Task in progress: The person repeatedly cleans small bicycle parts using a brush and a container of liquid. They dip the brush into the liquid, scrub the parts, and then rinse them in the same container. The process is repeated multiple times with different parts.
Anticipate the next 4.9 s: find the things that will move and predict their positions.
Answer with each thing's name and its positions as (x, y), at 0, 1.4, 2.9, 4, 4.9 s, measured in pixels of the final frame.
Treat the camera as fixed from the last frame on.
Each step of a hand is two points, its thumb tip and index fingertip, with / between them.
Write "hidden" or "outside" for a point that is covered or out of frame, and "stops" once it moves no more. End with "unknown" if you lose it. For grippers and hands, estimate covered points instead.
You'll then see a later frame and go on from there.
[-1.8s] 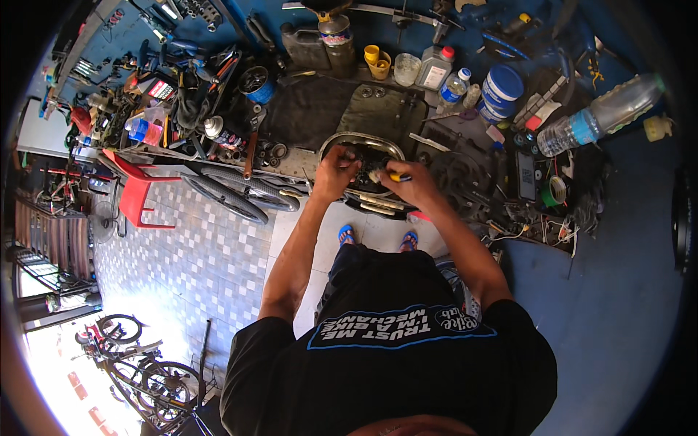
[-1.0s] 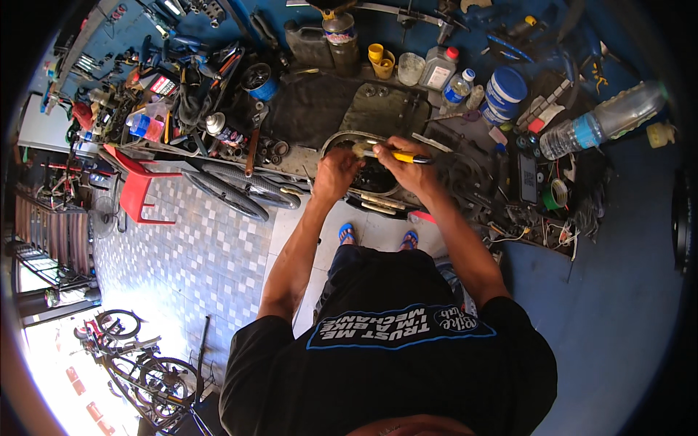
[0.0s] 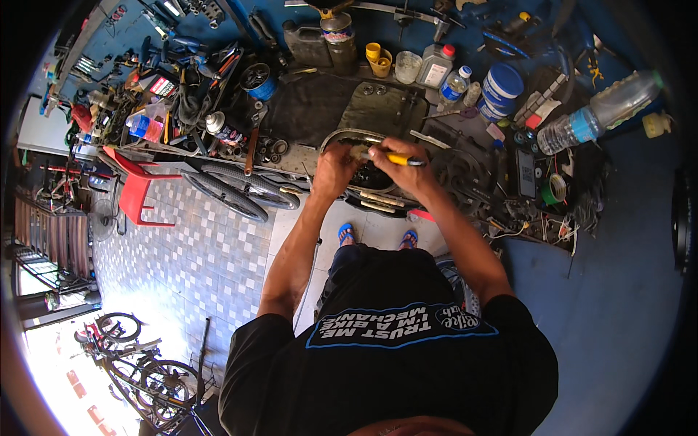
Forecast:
yellow-handled paintbrush: (390, 157) (391, 151) (402, 157) (393, 186) (393, 165)
small round metal bicycle part: (352, 159) (354, 155) (359, 145) (353, 148) (355, 151)
left hand: (364, 162)/(352, 152) (362, 161)/(353, 153) (358, 150)/(357, 134) (356, 150)/(352, 137) (345, 137)/(355, 147)
right hand: (372, 153)/(377, 154) (373, 149)/(384, 149) (385, 151)/(390, 160) (384, 188)/(394, 179) (385, 169)/(382, 153)

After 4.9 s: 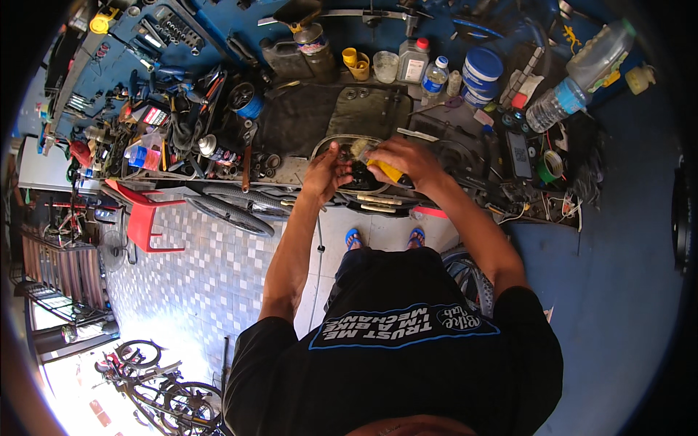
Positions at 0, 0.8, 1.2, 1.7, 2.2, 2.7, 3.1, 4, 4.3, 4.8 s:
yellow-handled paintbrush: (381, 165) (381, 153) (371, 160) (387, 154) (380, 153) (385, 139) (382, 142) (389, 152) (393, 161) (392, 154)
left hand: (333, 143)/(345, 152) (342, 146)/(340, 138) (340, 148)/(341, 141) (333, 151)/(330, 140) (328, 145)/(337, 147) (342, 148)/(341, 137) (347, 152)/(341, 140) (338, 137)/(341, 137) (337, 143)/(336, 135) (347, 158)/(342, 148)
right hand: (374, 169)/(369, 154) (366, 154)/(374, 154) (357, 163)/(361, 152) (370, 152)/(379, 157) (369, 159)/(368, 148) (365, 134)/(368, 143) (371, 129)/(370, 143) (375, 146)/(378, 152) (377, 157)/(378, 159) (375, 149)/(380, 155)

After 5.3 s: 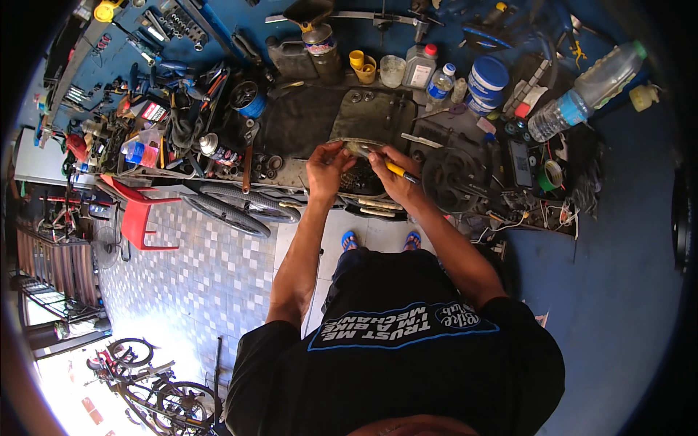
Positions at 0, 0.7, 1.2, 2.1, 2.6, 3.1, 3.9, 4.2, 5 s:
yellow-handled paintbrush: (387, 165) (394, 168) (392, 173) (381, 165) (390, 182) (390, 163) (387, 162) (396, 165) (394, 158)
small round metal bicycle part: (345, 152) (346, 152) (346, 151) (337, 161) (344, 163) stops
left hand: (346, 150)/(342, 144) (336, 145)/(340, 148) (340, 149)/(341, 143) (349, 162)/(338, 147) (354, 164)/(344, 154) (348, 167)/(346, 156) (353, 166)/(346, 156) (356, 162)/(348, 151) (353, 167)/(344, 158)
right hand: (371, 157)/(375, 160) (379, 161)/(378, 156) (377, 172)/(381, 167) (365, 157)/(373, 162) (378, 180)/(386, 177) (374, 160)/(381, 163) (370, 157)/(377, 160) (381, 163)/(384, 164) (377, 152)/(387, 158)

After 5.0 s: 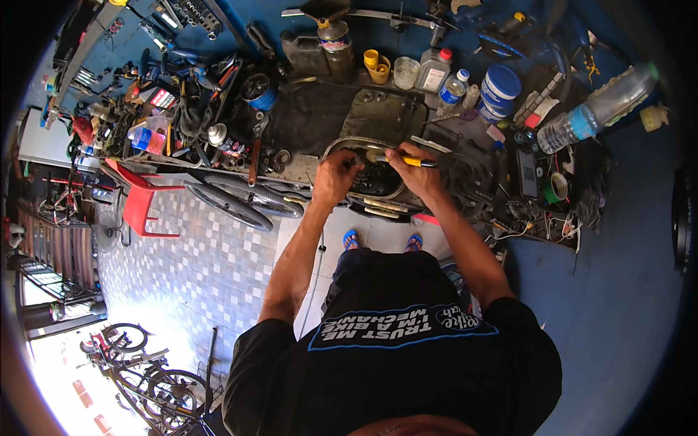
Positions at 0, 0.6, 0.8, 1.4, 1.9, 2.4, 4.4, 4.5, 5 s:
yellow-handled paintbrush: (402, 160) (404, 163) (403, 171) (389, 164) (401, 162) (403, 169) (403, 184) (403, 185) (404, 159)
right hand: (386, 153)/(395, 159) (388, 157)/(398, 164) (387, 172)/(393, 170) (370, 159)/(377, 160) (383, 154)/(394, 159) (386, 166)/(393, 166) (392, 180)/(399, 177) (393, 182)/(399, 179) (387, 157)/(390, 154)

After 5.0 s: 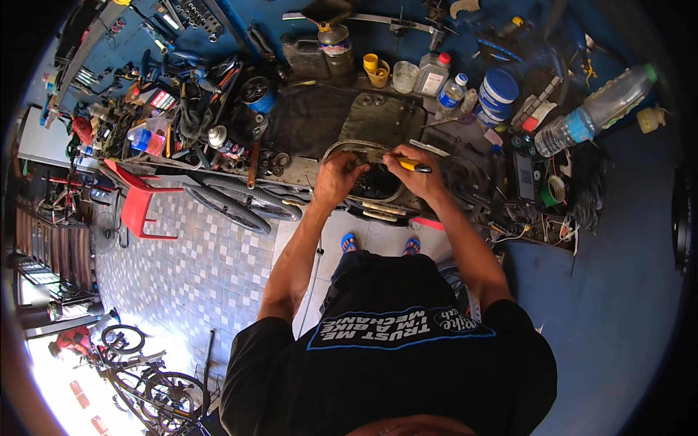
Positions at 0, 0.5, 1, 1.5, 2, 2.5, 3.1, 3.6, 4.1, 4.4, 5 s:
yellow-handled paintbrush: (400, 162) (400, 177) (390, 169) (398, 165) (390, 169) (395, 165) (386, 168) (400, 162) (385, 167) (388, 164) (400, 174)
right hand: (383, 161)/(387, 158) (387, 176)/(393, 174) (377, 165)/(380, 162) (384, 163)/(390, 161) (375, 167)/(381, 165) (381, 165)/(387, 162) (374, 164)/(379, 161) (385, 161)/(392, 161) (373, 163)/(378, 160) (372, 163)/(379, 160) (388, 173)/(396, 174)

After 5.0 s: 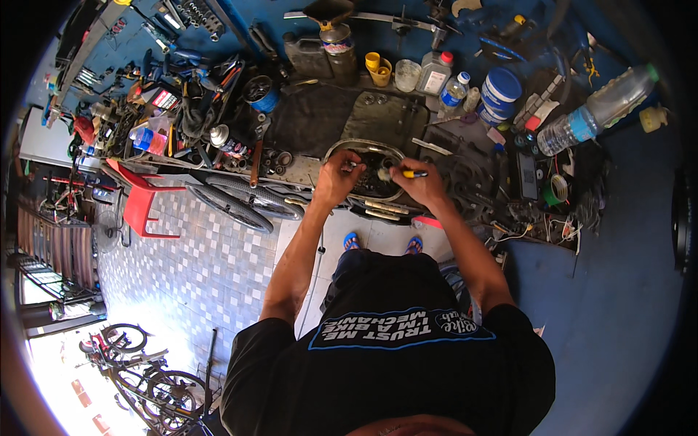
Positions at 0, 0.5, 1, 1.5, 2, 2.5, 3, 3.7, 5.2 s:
yellow-handled paintbrush: (404, 173) (400, 159) (394, 174) (397, 150) (397, 183) (391, 167) (386, 154) (412, 175) (419, 163)
small round metal bicycle part: (352, 165) (354, 161) (359, 163) (364, 164) (357, 153) (355, 153) (358, 154) (342, 149) (234, 282)
air blow gun with hose: hidden hidden hidden hidden (324, 207) (324, 207) (324, 207) (324, 207) (330, 190)
left hand: (359, 166)/(353, 157) (362, 170)/(355, 151) (368, 172)/(361, 155) (371, 172)/(367, 155) (362, 162)/(358, 144) (344, 140)/(352, 148) (360, 153)/(361, 146) (355, 153)/(353, 134) (228, 293)/(232, 281)
right hand: (391, 172)/(400, 173) (386, 156)/(390, 160) (383, 178)/(387, 169) (381, 147)/(387, 157) (390, 184)/(399, 180) (384, 171)/(388, 159) (372, 152)/(383, 151) (413, 161)/(421, 160) (319, 205)/(328, 196)

